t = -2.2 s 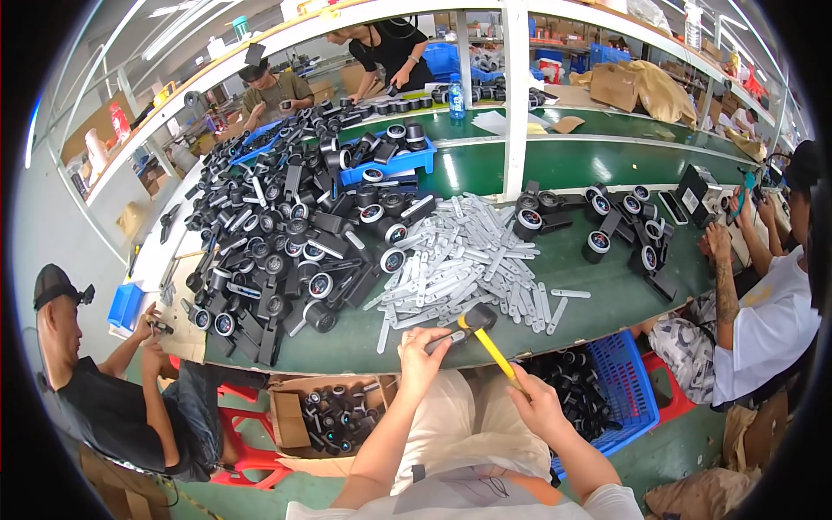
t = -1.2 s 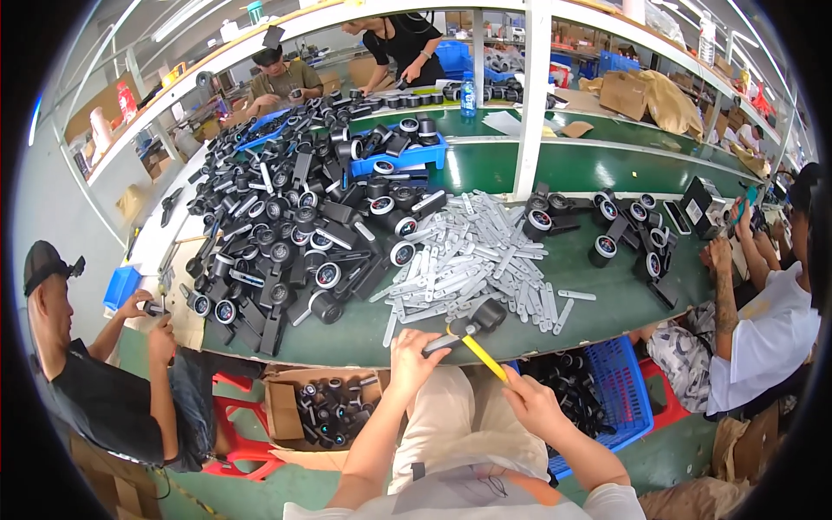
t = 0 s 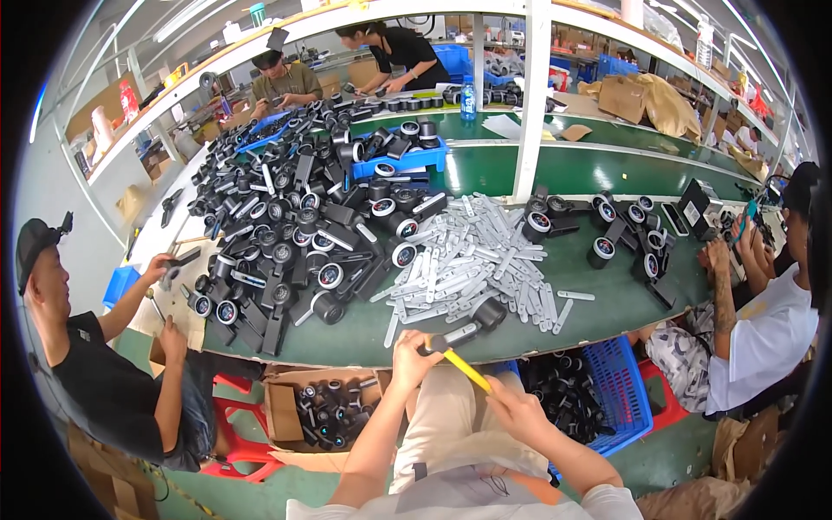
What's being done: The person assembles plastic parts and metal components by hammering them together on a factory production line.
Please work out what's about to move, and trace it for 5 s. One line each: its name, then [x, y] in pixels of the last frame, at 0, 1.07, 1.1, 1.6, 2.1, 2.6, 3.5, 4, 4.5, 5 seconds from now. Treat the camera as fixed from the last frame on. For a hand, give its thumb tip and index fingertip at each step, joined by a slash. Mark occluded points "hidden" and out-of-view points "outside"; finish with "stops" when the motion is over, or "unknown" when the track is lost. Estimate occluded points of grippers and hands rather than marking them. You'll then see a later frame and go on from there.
yellow-handled mallet: [465, 368] [518, 355] [520, 356] [527, 371] [600, 377] [597, 374] [460, 363] [510, 338] [525, 355] [548, 347]
black plastic handheld fan body: [468, 328] [382, 288] [362, 269] hidden hidden hidden hidden hidden hidden hidden
black plastic handheld fan body: [606, 244] [606, 244] [606, 244] [606, 244] [602, 232] [574, 237] [390, 341] [407, 348] [429, 348] [487, 333]
flat gray metal strip: [455, 335] [369, 300] [348, 284] hidden hidden hidden hidden hidden hidden hidden
left hand: [447, 351]/[437, 337] [370, 317]/[360, 308] [346, 301]/[337, 294] [468, 294]/[462, 288] [602, 252]/[592, 222] [578, 247]/[577, 218] [408, 355]/[389, 326] [403, 364]/[416, 341] [416, 370]/[412, 339] [483, 332]/[480, 327]
right hand: [491, 401]/[489, 378] [526, 397]/[531, 374] [528, 398]/[534, 375] [531, 409]/[539, 389] [586, 413]/[595, 396] [584, 411]/[593, 394] [484, 401]/[485, 377] [524, 376]/[528, 358] [532, 395]/[539, 373] [545, 389]/[554, 367]

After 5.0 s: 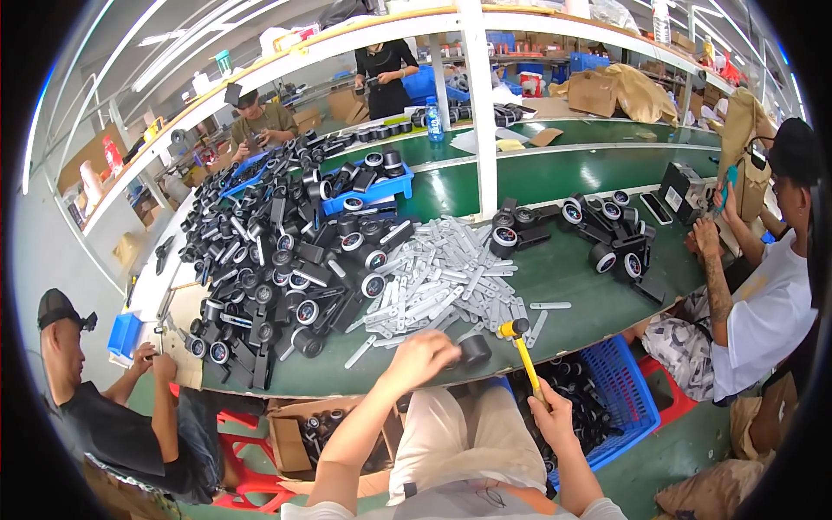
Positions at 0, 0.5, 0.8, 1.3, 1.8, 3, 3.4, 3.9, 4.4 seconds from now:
yellow-handled mallet: [526, 360] [529, 362] [528, 370] [510, 381] [500, 383] [469, 385] [467, 388] [447, 392] [443, 393]
flat gray metal strip: hidden [462, 320] [434, 327] [434, 357] [440, 363] [431, 369] [432, 370] [445, 366] [447, 365]
left hand: [454, 353]/[452, 349] [460, 335]/[459, 331] [438, 352]/[438, 343] [440, 363]/[442, 347] [442, 367]/[446, 355] [434, 377]/[424, 362] [435, 378]/[426, 363] [432, 381]/[422, 365] [426, 384]/[418, 369]
right hand: [529, 403]/[536, 380] [531, 402]/[537, 377] [529, 413]/[536, 390] [515, 424]/[521, 400] [508, 428]/[515, 402] [495, 422]/[494, 396] [493, 424]/[493, 400] [479, 427]/[473, 403] [474, 427]/[469, 402]

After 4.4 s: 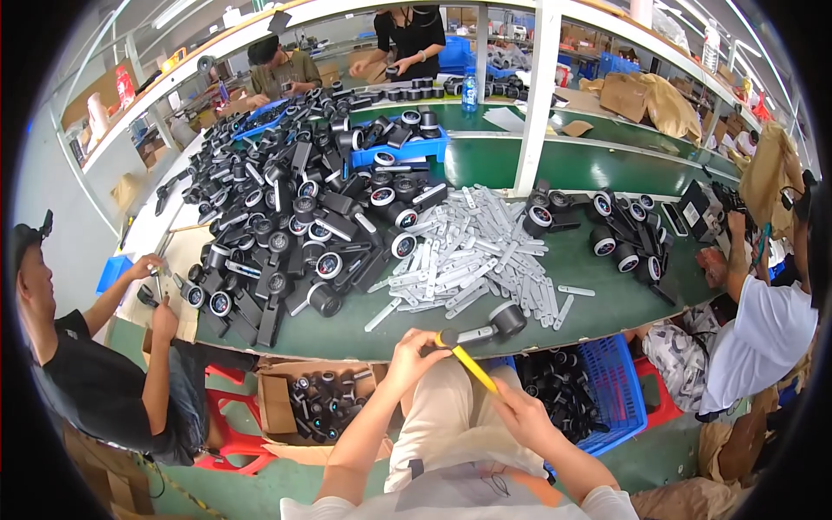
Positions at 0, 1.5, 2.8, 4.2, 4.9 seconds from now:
yellow-handled mallet: [469, 364] [510, 345] [594, 341] [623, 340] [610, 355]
black plastic handheld fan body: [654, 279] [654, 279] [654, 279] [604, 290] [577, 306]
left hand: [447, 353]/[441, 336] [444, 346]/[435, 331] [541, 285]/[546, 272] [620, 326]/[605, 292] [560, 334]/[559, 310]
right hand: [496, 402]/[495, 376] [525, 388]/[531, 362] [580, 380]/[591, 364] [617, 368]/[615, 359] [597, 393]/[603, 373]

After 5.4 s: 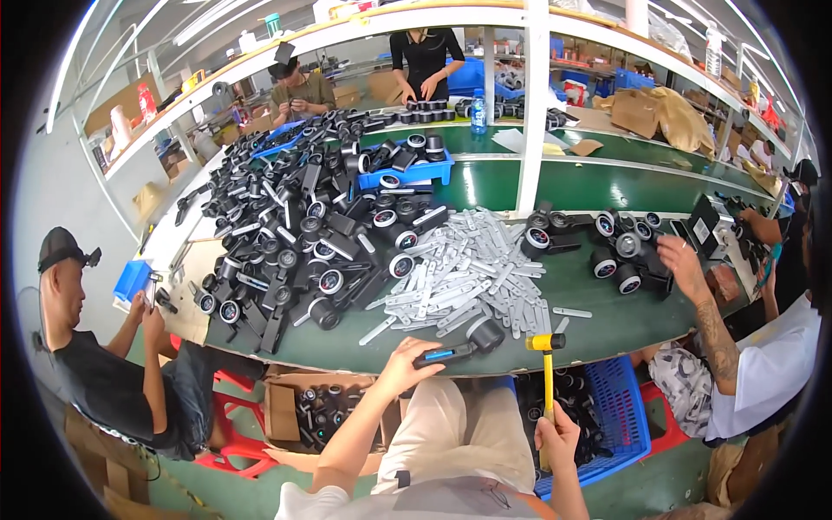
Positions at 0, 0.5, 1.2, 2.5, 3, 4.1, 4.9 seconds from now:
yellow-handled mallet: [549, 377] [539, 377] [533, 385] [506, 363] [497, 363] [466, 378] [466, 377]
flat gray metal strip: hidden hidden [449, 301] [455, 348] stops
left hand: [441, 366]/[439, 345] [441, 356]/[440, 336] [446, 317]/[450, 305] [459, 351]/[459, 344] [460, 356]/[456, 340] [441, 369]/[433, 354] [442, 369]/[435, 353]
right hand: [539, 422]/[545, 399] [533, 422]/[537, 399] [528, 431]/[532, 406] [512, 409]/[520, 384] [512, 408]/[517, 382] [488, 418]/[489, 393] [491, 419]/[493, 393]

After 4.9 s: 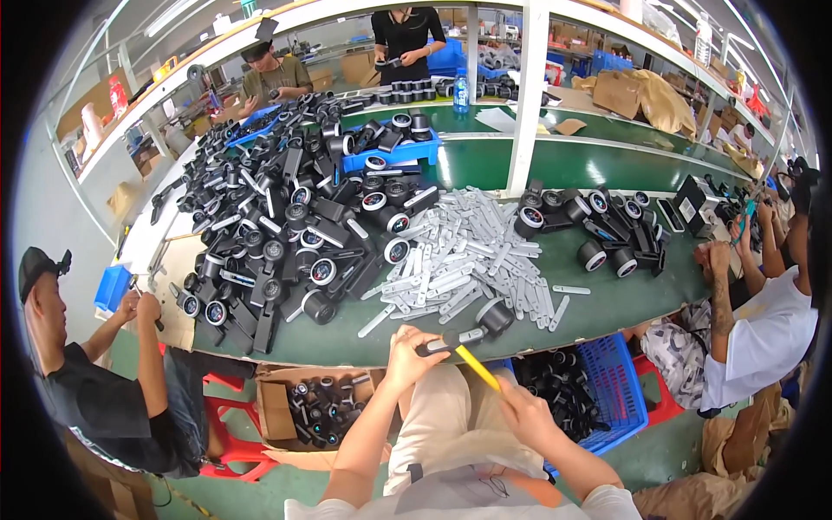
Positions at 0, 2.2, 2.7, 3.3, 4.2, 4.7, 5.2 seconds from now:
yellow-handled mallet: [473, 363] [524, 356] [574, 368] [574, 370] [565, 361] [546, 368] [528, 371]
black plastic handheld fan body: hidden [550, 246] [557, 238] [515, 268] [464, 335] [464, 335] [477, 333]
flat gray metal strip: hidden hidden hidden hidden [492, 248] [439, 302] [455, 336]
left hand: [445, 356]/[437, 340] [294, 234]/[287, 228] [557, 246]/[550, 230] [496, 274]/[491, 248] [480, 268]/[492, 261] [444, 316]/[440, 302] [459, 340]/[457, 325]
right hand: [502, 403]/[501, 377] [526, 402]/[537, 379] [561, 410]/[570, 390] [562, 413]/[573, 391] [555, 405]/[563, 382] [541, 411]/[548, 388] [526, 418]/[532, 393]

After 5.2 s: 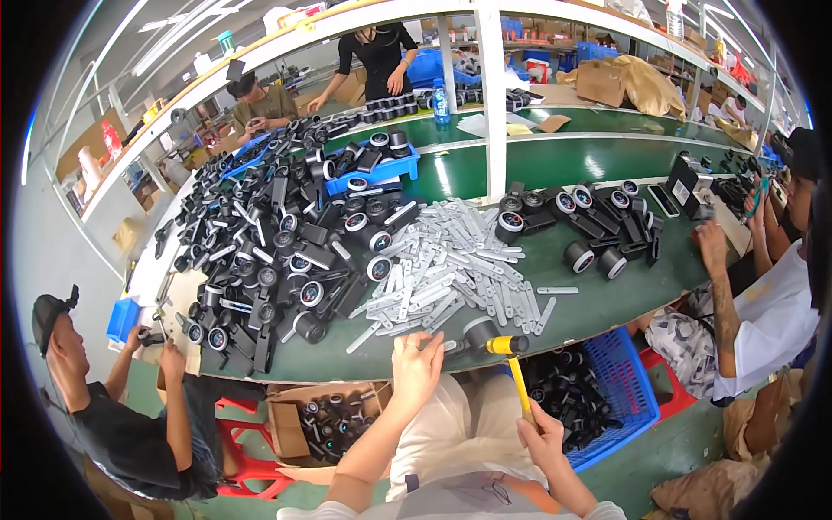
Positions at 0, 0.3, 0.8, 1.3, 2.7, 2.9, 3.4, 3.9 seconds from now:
yellow-handled mallet: [517, 376] [524, 376] [488, 364] [483, 365] [453, 375] [446, 377] [464, 374] [496, 353]
left hand: [443, 350]/[440, 336] [445, 347]/[447, 337] [447, 352]/[446, 344] [448, 353]/[445, 346] [435, 369]/[425, 355] stops
right hand: [518, 423]/[523, 398] [523, 422]/[529, 397] [508, 404]/[511, 379] [508, 404]/[508, 380] [480, 412]/[477, 386] [477, 412]/[474, 386] [489, 409]/[489, 384] [514, 397]/[517, 372]

